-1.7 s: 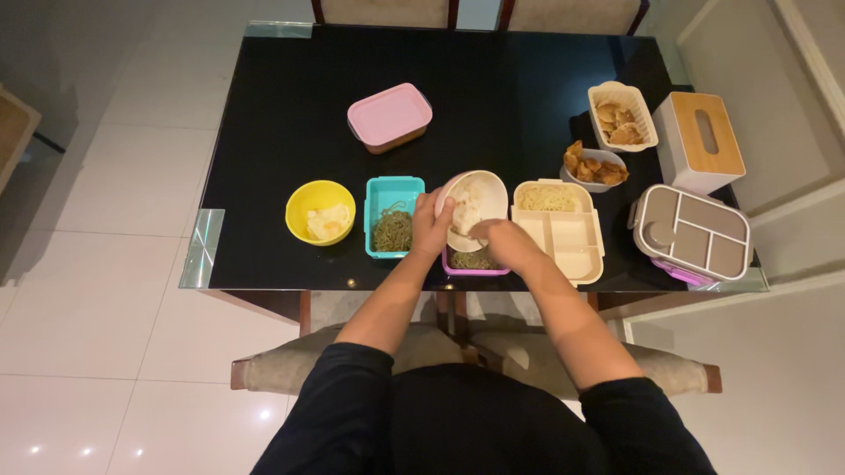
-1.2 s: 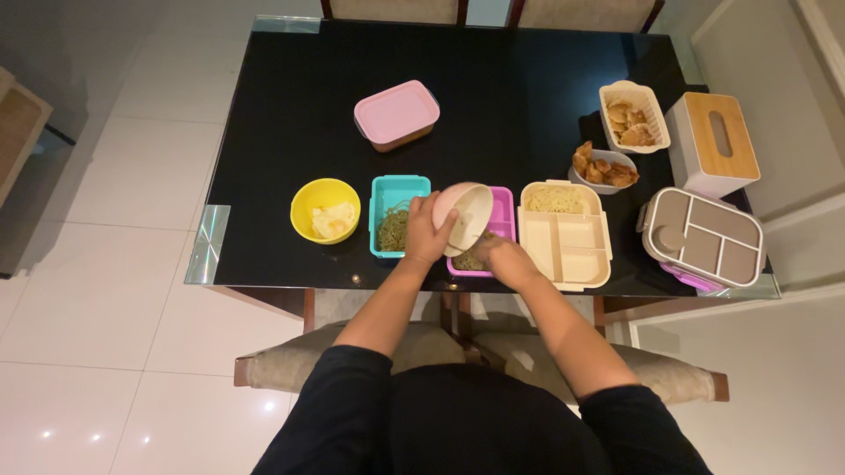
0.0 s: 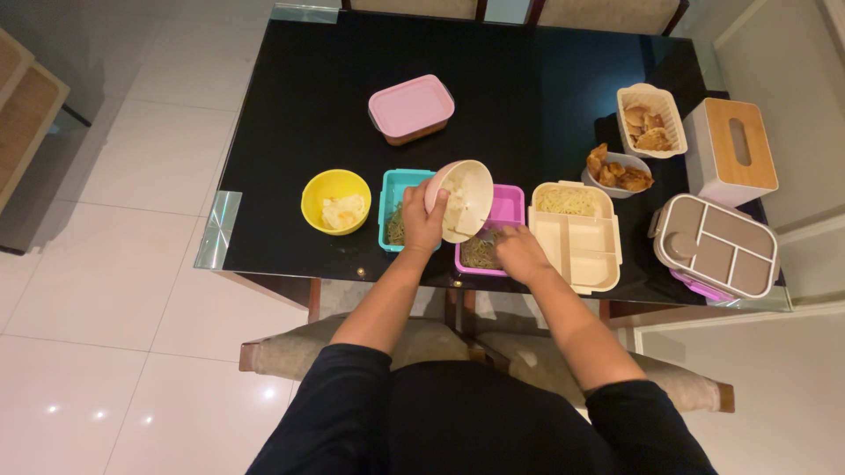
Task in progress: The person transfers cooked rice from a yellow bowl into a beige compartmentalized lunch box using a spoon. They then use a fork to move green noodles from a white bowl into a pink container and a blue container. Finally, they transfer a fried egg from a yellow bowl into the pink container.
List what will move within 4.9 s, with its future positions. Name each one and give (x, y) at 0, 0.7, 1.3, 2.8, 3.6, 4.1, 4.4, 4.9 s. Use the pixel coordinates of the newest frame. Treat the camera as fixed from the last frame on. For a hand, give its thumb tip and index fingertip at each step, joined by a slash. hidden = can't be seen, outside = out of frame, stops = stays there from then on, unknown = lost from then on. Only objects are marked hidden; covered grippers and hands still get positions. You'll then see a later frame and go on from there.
white bowl: (459, 201) (464, 199) (475, 202) (416, 201) (257, 248) (281, 233) (316, 230) (324, 213)
yellow bowl: (335, 202) (335, 202) (335, 202) (335, 202) (337, 202) (357, 189) (381, 205) (412, 233)
metal fork: (478, 237) (478, 236) (470, 200) (487, 239) (515, 261) stops
fried egg: (347, 208) (347, 208) (347, 208) (347, 208) (341, 210) (359, 195) (383, 212) (413, 236)
fried egg: (335, 216) (335, 216) (335, 216) (335, 216) (332, 216) (349, 203) (373, 221) (401, 246)
left hand: (446, 192)/(433, 179) (448, 190)/(437, 178) (454, 193)/(448, 177) (380, 198)/(396, 196) (238, 260)/(271, 262) (267, 243)/(295, 245) (301, 231)/(320, 242) (307, 225)/(291, 239)
right hand: (500, 260)/(497, 257) (489, 262)/(488, 247) (487, 218)/(474, 197) (489, 249)/(488, 236) (358, 203)/(390, 184) (396, 198)/(422, 176) (420, 212)/(444, 191) (450, 234)/(474, 210)

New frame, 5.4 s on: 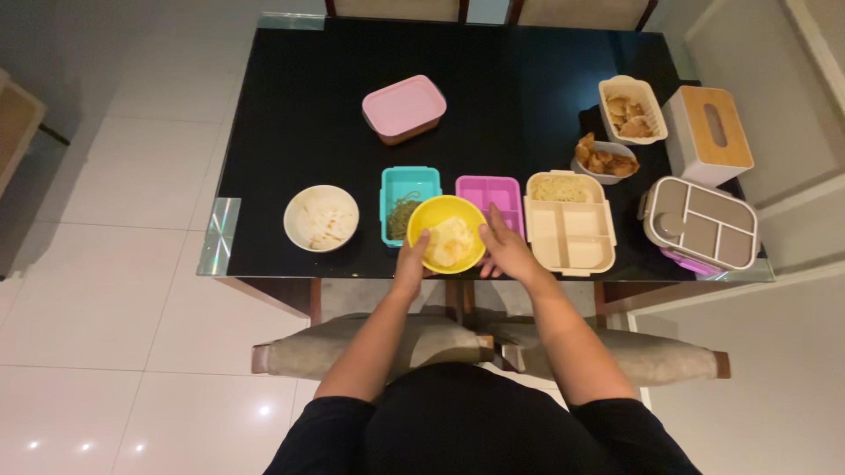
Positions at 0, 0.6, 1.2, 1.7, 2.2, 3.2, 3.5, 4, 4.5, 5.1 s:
yellow bowl: (448, 234) (422, 232) (318, 246) (252, 269) (280, 223) (316, 218) (325, 223) (379, 211) (392, 214) (394, 218)
metal fork: (513, 245) (521, 243) (446, 204) (324, 222) (342, 223) stops
fried egg: (453, 237) (429, 237) (331, 247) (265, 270) (291, 228) (326, 223) (333, 227) (386, 217) (398, 221) (401, 224)
fried egg: (445, 248) (423, 248) (327, 260) (259, 284) (285, 240) (321, 234) (329, 238) (381, 228) (393, 231) (396, 235)
left hand: (427, 233)/(427, 226) (393, 233)/(394, 227) (293, 258)/(307, 249) (225, 284)/(235, 275) (254, 235)/(265, 230) (291, 228)/(297, 226) (299, 231)/(304, 227) (351, 216)/(353, 212) (363, 218)/(362, 215) (364, 221)/(364, 216)
right hand: (484, 228)/(495, 207) (529, 253)/(515, 223) (480, 224)/(472, 200) (351, 211)/(359, 193) (406, 192)/(404, 186) (406, 237)/(404, 208) (408, 215)/(420, 206) (498, 250)/(503, 229) (509, 220)/(508, 212) (500, 245)/(496, 241)

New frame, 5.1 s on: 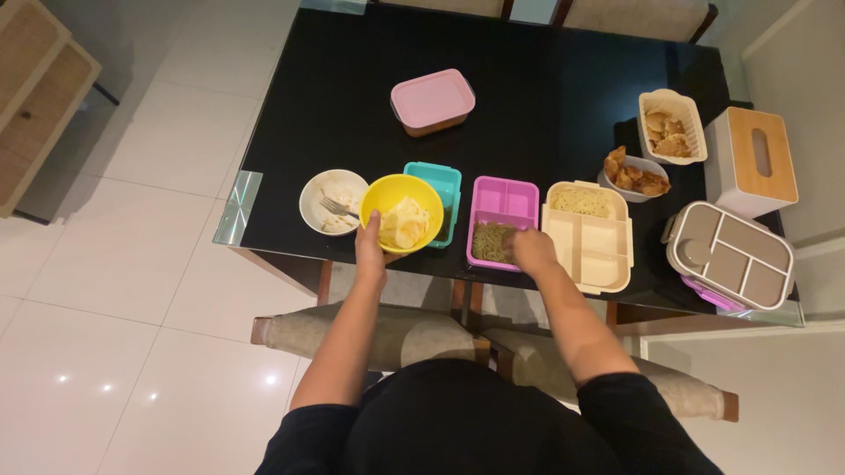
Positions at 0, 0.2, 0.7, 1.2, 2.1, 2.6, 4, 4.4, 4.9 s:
yellow bowl: (401, 214) (414, 215) (476, 231) (474, 239) (453, 225) (433, 225) (433, 236) (434, 218) (369, 185)
fried egg: (408, 220) (421, 221) (474, 228) (467, 244) (493, 219) (498, 238) stops
fried egg: (401, 231) (416, 233) (466, 243) (465, 258) (452, 237) (432, 234) (425, 258) (430, 239) (437, 178)
left hand: (373, 213)/(374, 208) (384, 211)/(390, 207) (442, 219)/(451, 208) (438, 223)/(454, 218) (420, 215)/(431, 211) (398, 219)/(405, 215) (399, 226)/(404, 216) (412, 203)/(411, 194) (361, 184)/(331, 173)
right hand: (510, 253)/(506, 249) (513, 246)/(525, 235) (485, 243)/(484, 222) (454, 242)/(452, 233) (505, 217)/(505, 206) (515, 243)/(512, 235) (417, 268)/(411, 258) (431, 251)/(425, 236) (436, 184)/(437, 171)

